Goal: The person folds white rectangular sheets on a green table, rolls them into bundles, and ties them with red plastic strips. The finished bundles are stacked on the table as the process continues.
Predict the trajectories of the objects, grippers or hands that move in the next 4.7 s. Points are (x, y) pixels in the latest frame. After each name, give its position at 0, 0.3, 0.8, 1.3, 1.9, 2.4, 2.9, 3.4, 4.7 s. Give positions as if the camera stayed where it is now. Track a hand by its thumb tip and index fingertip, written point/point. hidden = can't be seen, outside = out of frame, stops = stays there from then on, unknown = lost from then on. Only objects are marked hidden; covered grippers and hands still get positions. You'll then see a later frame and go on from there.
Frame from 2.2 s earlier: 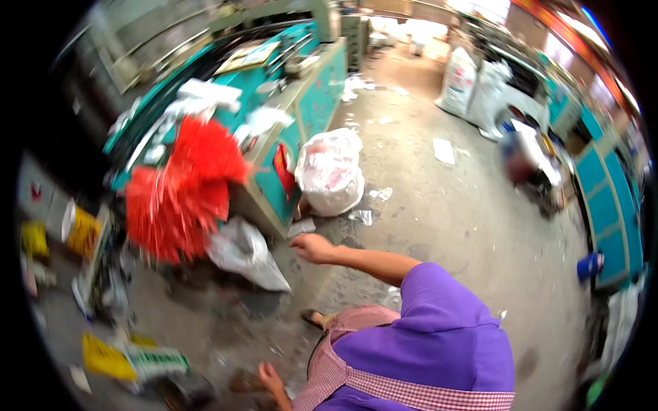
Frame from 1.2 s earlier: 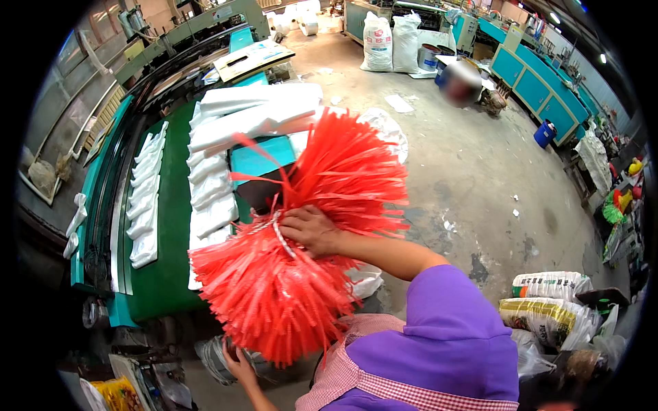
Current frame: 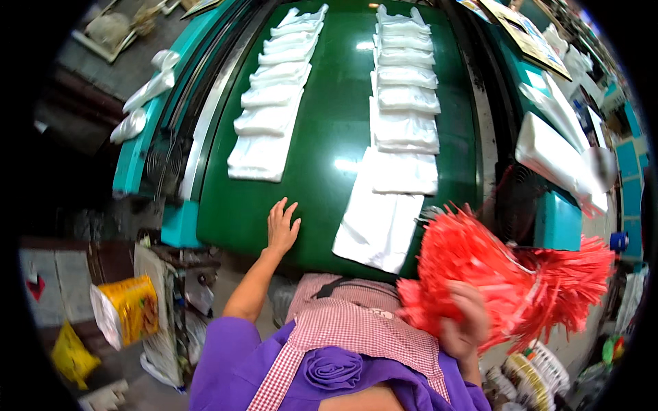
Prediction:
bunch of red plastic strips: (499, 283) (486, 292) stops
stack of white plastic bags: (375, 224) (375, 224) (353, 197) (287, 220) (300, 209) (305, 200) (302, 196) (312, 191) (319, 238)
left hand: (298, 221)/(295, 204) (275, 196)/(279, 179) (274, 197)/(273, 179) (296, 218)/(307, 209) (268, 236)/(278, 233) (304, 217)/(309, 211) (309, 211)/(311, 208) (304, 212)/(309, 205) (312, 233)/(317, 220)
right hand: (442, 317)/(453, 297) (366, 270)/(381, 239) (342, 221)/(348, 206) (312, 241)/(307, 210) (333, 263)/(326, 242) (314, 221)/(319, 218) (306, 216)/(310, 195) (319, 237)/(321, 229) (360, 211)/(358, 208)

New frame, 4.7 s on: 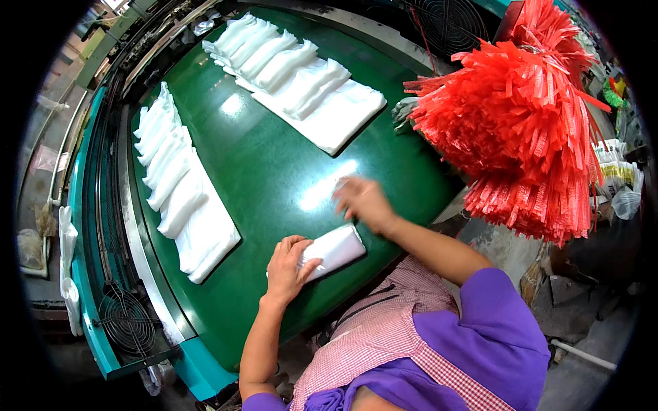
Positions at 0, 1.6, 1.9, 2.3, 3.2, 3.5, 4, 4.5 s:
stack of white plastic bags: (327, 253) (255, 273) (251, 278) (263, 257) (310, 264) (298, 268) (300, 256) (231, 87)
red plastic strip: hidden (274, 207) (259, 237) (226, 251) (297, 245) (333, 282) (273, 248) (224, 85)
red plastic strip: hidden (291, 228) (310, 172) (353, 167) (391, 197) stops
left hand: (318, 261)/(309, 243) (239, 274)/(243, 260) (236, 280)/(239, 266) (263, 259)/(260, 247) (296, 262)/(295, 259) (307, 281)/(305, 281) (235, 268)/(212, 256) (238, 272)/(221, 261)
right hand: (339, 189)/(335, 190) (315, 208)/(325, 215) (359, 91)/(349, 90) (304, 278)/(307, 277) (305, 276)/(302, 277) (300, 265)/(291, 265) (303, 259)/(272, 248) (221, 232)/(208, 225)

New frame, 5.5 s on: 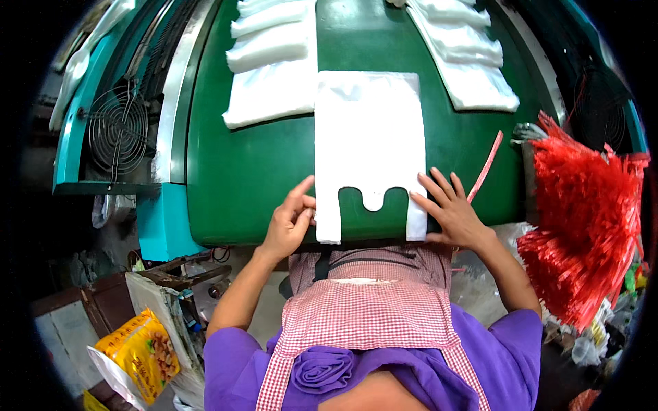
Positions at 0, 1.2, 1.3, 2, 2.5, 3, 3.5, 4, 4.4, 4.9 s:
stack of white plastic bags: (370, 144) (365, 121) (369, 120) (360, 192) (376, 197) (390, 194) (333, 212) (332, 175) (359, 189) (369, 176)
red plastic strip: (480, 180) (480, 180) (480, 180) (480, 180) (480, 180) (480, 180) (363, 129) (302, 135) (358, 157) (321, 145)
left hand: (310, 211)/(310, 180) (351, 151)/(355, 141) (349, 165)/(358, 148) (333, 204)/(347, 195) (358, 217)/(371, 200) (370, 192)/(377, 171) (338, 232)/(345, 211) (332, 184)/(343, 158) (356, 187)/(371, 173) (350, 155)/(351, 153)
right hand: (427, 239)/(415, 193) (362, 180)/(365, 146) (364, 183)/(366, 149) (390, 206)/(371, 190) (398, 241)/(400, 197) (417, 173)/(426, 162) (378, 159)/(375, 154) (371, 196)/(367, 194) (387, 180)/(377, 192) (359, 191)/(362, 184)

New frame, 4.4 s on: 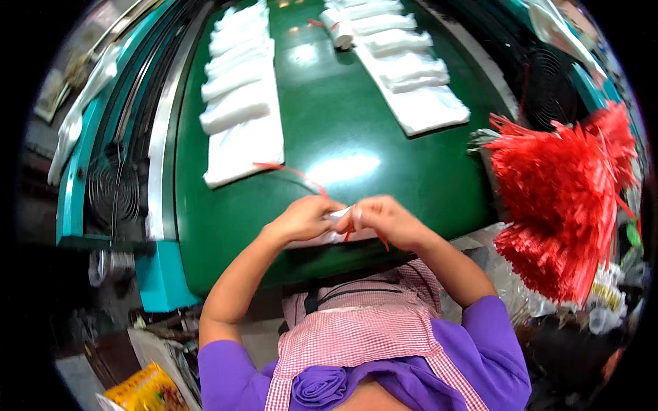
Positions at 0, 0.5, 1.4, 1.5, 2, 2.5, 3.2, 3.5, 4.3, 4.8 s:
stack of white plastic bags: (334, 226) (339, 213) (336, 220) (335, 169) (303, 39) stops
stack of white plastic bags: (245, 149) (245, 149) (245, 149) (245, 149) (249, 146) (309, 125) (347, 190) (345, 173) (342, 168) (344, 206)
red plastic strip: (327, 197) (291, 192) (302, 207) (341, 169) (305, 33) stops
left hand: (330, 225)/(342, 210) (320, 197)/(321, 195) (264, 193)/(253, 171) (252, 201)/(240, 183) (247, 200)/(242, 185) (322, 197)/(309, 171) (290, 262)/(305, 252) (341, 213)/(344, 208) (336, 209)/(342, 189) (321, 237)/(337, 226)
right hand: (354, 213)/(347, 225) (332, 228)/(334, 221) (345, 226)/(321, 196) (343, 176)/(321, 148) (252, 156)/(254, 150) (333, 110)/(310, 101) (398, 261)/(386, 247) (373, 226)/(368, 215) (352, 230)/(352, 196) (383, 204)/(369, 188)

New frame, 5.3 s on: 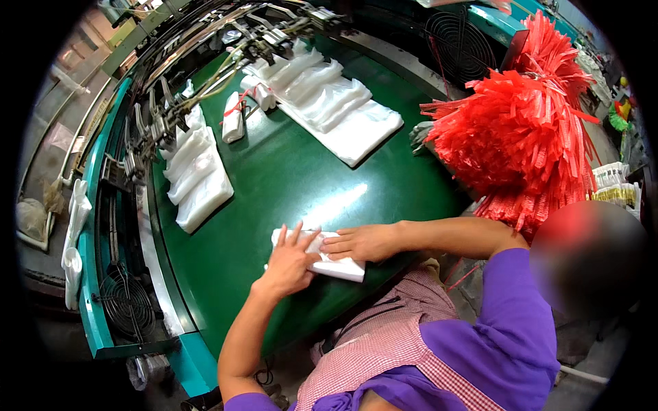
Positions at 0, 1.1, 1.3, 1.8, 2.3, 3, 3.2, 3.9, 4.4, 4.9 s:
stack of white plastic bags: (319, 254) (324, 291) (298, 308) (299, 288) (308, 265) (316, 282) (302, 226) (249, 103) stops
stack of white plastic bags: (205, 203) (205, 203) (205, 203) (205, 203) (205, 203) (205, 203) (205, 203) (224, 209) (272, 226) (276, 216)
red plastic strip: hidden (421, 170) (373, 223) (287, 254) (268, 245) (286, 276) (305, 219) (247, 98) stops
left hand: (308, 270)/(319, 259) (322, 294)/(321, 280) (298, 311)/(302, 297) (302, 271)/(304, 260) (294, 258)/(295, 261) (265, 251)/(261, 255) (229, 258)/(218, 251) (232, 259)/(219, 253) (286, 283)/(263, 266) (288, 256)/(267, 232)
right hand: (356, 260)/(330, 256) (414, 172)/(405, 173) (328, 288)/(319, 286) (309, 276)/(308, 279) (310, 289)/(311, 280) (323, 294)/(313, 280) (304, 223)/(287, 214) (240, 216)/(247, 207) (294, 230)/(293, 225) (257, 198)/(247, 182)

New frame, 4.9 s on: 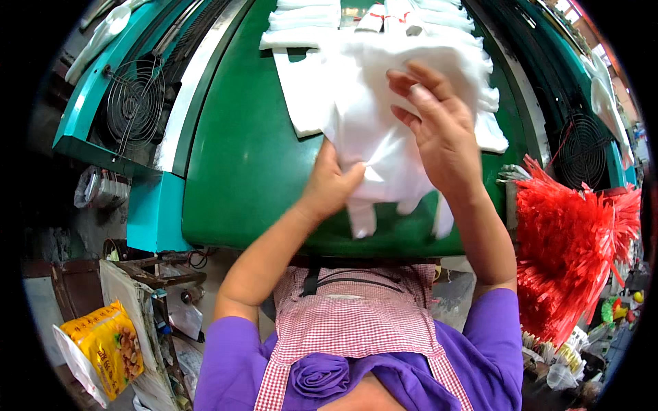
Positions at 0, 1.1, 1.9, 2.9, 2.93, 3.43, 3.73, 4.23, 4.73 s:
stack of white plastic bags: (396, 128) (406, 181) (375, 172) (372, 163) (370, 167) (357, 215) (370, 198) (369, 232) (374, 235)
left hand: (362, 170)/(355, 134) (328, 150)/(301, 81) (345, 220)/(348, 213) (351, 210)/(367, 194) (352, 211)/(366, 196) (322, 237)/(340, 230) (359, 201)/(370, 198) (345, 252)/(361, 237) (357, 227)/(365, 209)
right hand: (419, 102)/(409, 80) (449, 197)/(445, 165) (406, 246)/(400, 239) (367, 222)/(373, 189) (368, 226)/(373, 194) (391, 213)/(386, 185) (392, 222)/(379, 204) (388, 255)/(387, 234) (394, 218)/(392, 210)

